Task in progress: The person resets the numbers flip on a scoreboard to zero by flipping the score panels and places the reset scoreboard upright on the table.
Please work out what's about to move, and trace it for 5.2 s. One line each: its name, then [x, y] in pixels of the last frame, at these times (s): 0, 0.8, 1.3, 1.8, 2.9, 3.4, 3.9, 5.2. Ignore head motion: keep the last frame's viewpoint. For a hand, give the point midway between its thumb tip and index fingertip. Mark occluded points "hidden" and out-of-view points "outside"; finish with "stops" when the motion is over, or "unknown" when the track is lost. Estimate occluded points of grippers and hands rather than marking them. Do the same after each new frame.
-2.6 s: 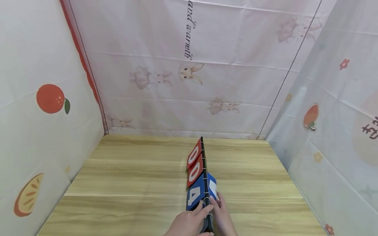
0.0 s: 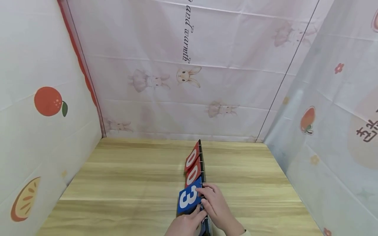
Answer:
blue number card (3/2): hidden hidden hidden hidden [214, 187] [221, 190] [227, 185] [192, 195]
right hand: [197, 193] [207, 196] [208, 195] unknown

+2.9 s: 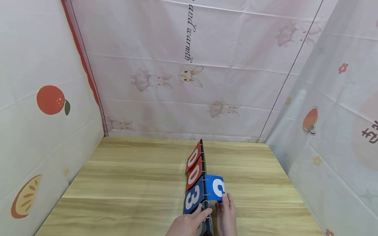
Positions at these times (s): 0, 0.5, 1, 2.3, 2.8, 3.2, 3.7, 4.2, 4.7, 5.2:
blue number card (3/2): [216, 188] [223, 191] [229, 186] [194, 196] [198, 196] stops
blue number card (2/1): hidden hidden hidden hidden hidden hidden hidden [211, 191] [214, 191] [219, 189]
right hand: [226, 193] [233, 194] [216, 191] [199, 198] [209, 199] [208, 198] [210, 195] [211, 193] [215, 194] [223, 192]

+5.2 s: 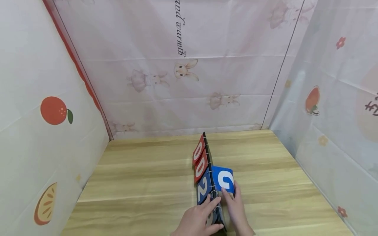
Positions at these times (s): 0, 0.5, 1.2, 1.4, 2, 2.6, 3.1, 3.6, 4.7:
blue number card (2/1): [224, 180] [226, 174] [229, 163] [226, 163] [186, 177] [196, 183] [196, 188] stops
blue number card (1/0): hidden hidden hidden hidden hidden hidden hidden [215, 182] [227, 174]
right hand: [228, 182] [231, 177] [235, 171] [224, 173] [202, 181] [204, 181] [217, 186] [216, 186] [232, 180]

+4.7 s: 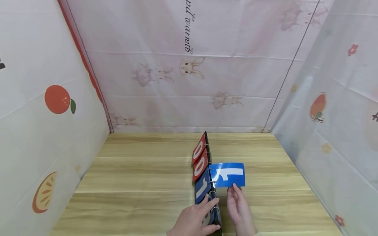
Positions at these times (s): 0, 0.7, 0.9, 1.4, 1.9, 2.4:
blue number card (1/0): [227, 175] [226, 167] [209, 168] [189, 175] [197, 169] [198, 165]
right hand: [232, 181] [212, 177] [206, 180] [201, 186] [203, 180] [201, 179]

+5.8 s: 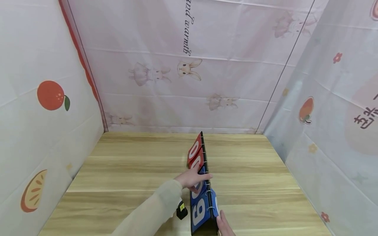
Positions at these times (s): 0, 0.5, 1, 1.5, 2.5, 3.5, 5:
blue number card (9/8): [215, 204] [220, 199] [220, 194] [185, 208] [194, 214] [201, 213] [201, 213]
left hand: [204, 169] [204, 169] [204, 169] [203, 169] [209, 163] stops
right hand: [217, 212] [226, 202] [224, 198] [185, 221] [189, 227] [218, 211] [217, 207]

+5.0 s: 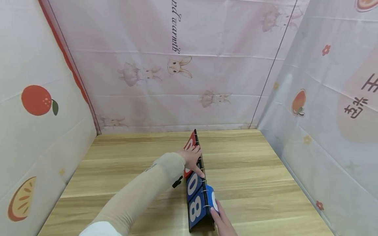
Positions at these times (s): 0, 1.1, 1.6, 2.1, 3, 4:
blue number card (8/7): [213, 200] [181, 205] [196, 212] stops
right hand: [212, 203] [184, 214] [191, 207] [211, 206] [210, 205] [212, 203]

